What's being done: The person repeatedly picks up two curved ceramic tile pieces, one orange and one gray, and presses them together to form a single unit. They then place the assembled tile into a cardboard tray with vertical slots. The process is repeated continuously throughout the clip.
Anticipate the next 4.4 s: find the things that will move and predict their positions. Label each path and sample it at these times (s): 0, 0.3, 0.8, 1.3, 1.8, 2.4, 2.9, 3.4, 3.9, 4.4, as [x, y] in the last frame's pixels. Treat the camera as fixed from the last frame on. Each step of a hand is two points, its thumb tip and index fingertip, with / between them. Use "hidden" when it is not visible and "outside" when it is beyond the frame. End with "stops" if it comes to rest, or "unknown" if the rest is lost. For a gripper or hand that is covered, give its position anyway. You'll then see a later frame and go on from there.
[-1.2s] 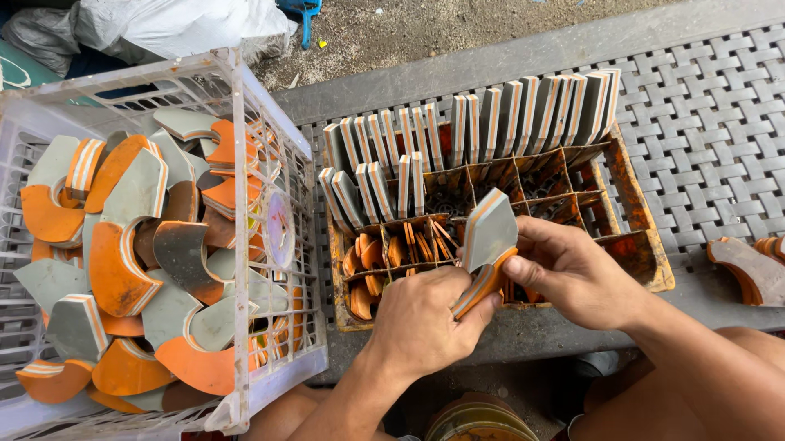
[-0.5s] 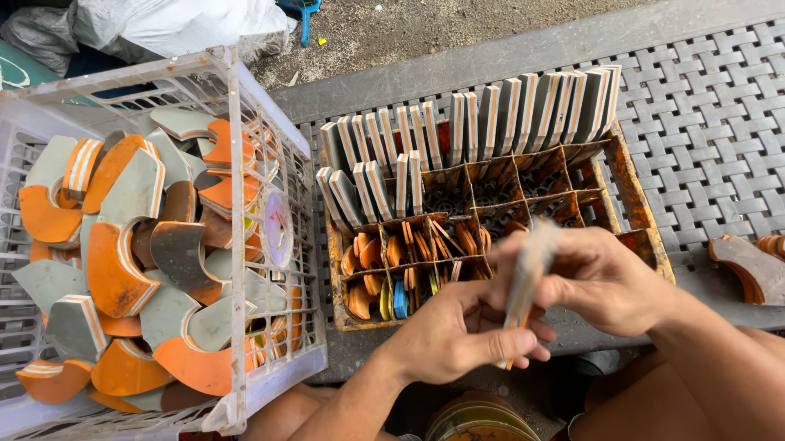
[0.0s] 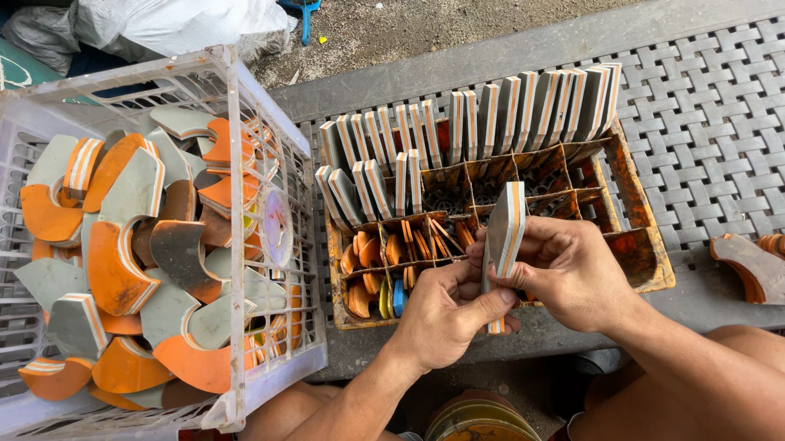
gray and orange layered curved tile: [503, 251] [503, 253] [489, 290] [494, 230] [485, 249] [490, 223] [435, 193] [367, 183] [396, 182] [416, 178]
thin curved orange tile piece: hidden hidden hidden hidden hidden hidden hidden [513, 228] [512, 213] [512, 196]
left hand: [507, 295]/[513, 283] [507, 293]/[513, 283] [510, 321]/[520, 317] [500, 282]/[498, 287] [507, 305]/[506, 304] [506, 304]/[494, 274] [466, 263]/[465, 238] [407, 234]/[397, 195] [436, 248]/[425, 207] [440, 249]/[439, 212]
right hand: [495, 266]/[482, 238] [498, 269]/[486, 242] [512, 273]/[492, 278] [517, 240]/[513, 238] [512, 262]/[510, 253] [494, 261]/[514, 259] [516, 235]/[510, 219] [529, 235]/[536, 230] [513, 228]/[531, 231] [560, 183]/[556, 180]

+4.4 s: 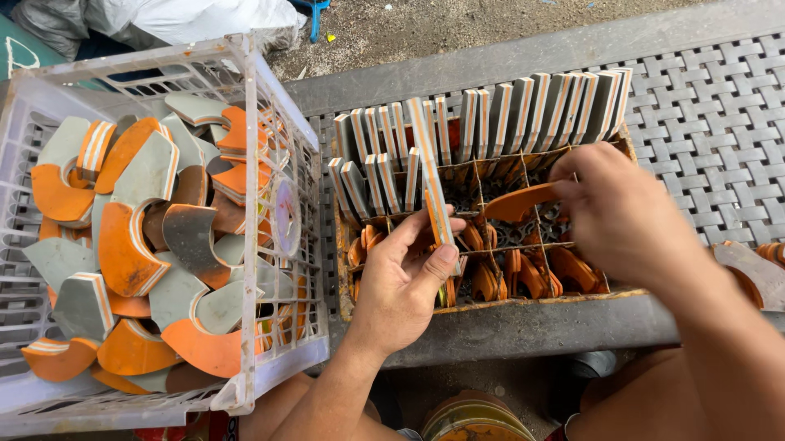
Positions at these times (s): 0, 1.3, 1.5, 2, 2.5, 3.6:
gray and orange layered curved tile: [430, 178] [495, 214] [490, 217] [506, 233] [517, 241] [482, 227]
thin curved orange tile piece: [522, 200] [504, 248] [504, 252] [519, 268] hidden [492, 269]
left hand: [453, 248]/[451, 212] [503, 288]/[503, 239] [513, 295]/[509, 240] [503, 288]/[493, 261] [505, 281]/[483, 271] [485, 268]/[470, 270]
right hand: [571, 188]/[567, 185] [514, 257]/[513, 226] [515, 257]/[512, 227] [527, 248]/[512, 220] [506, 268]/[489, 238] [493, 349]/[478, 201]

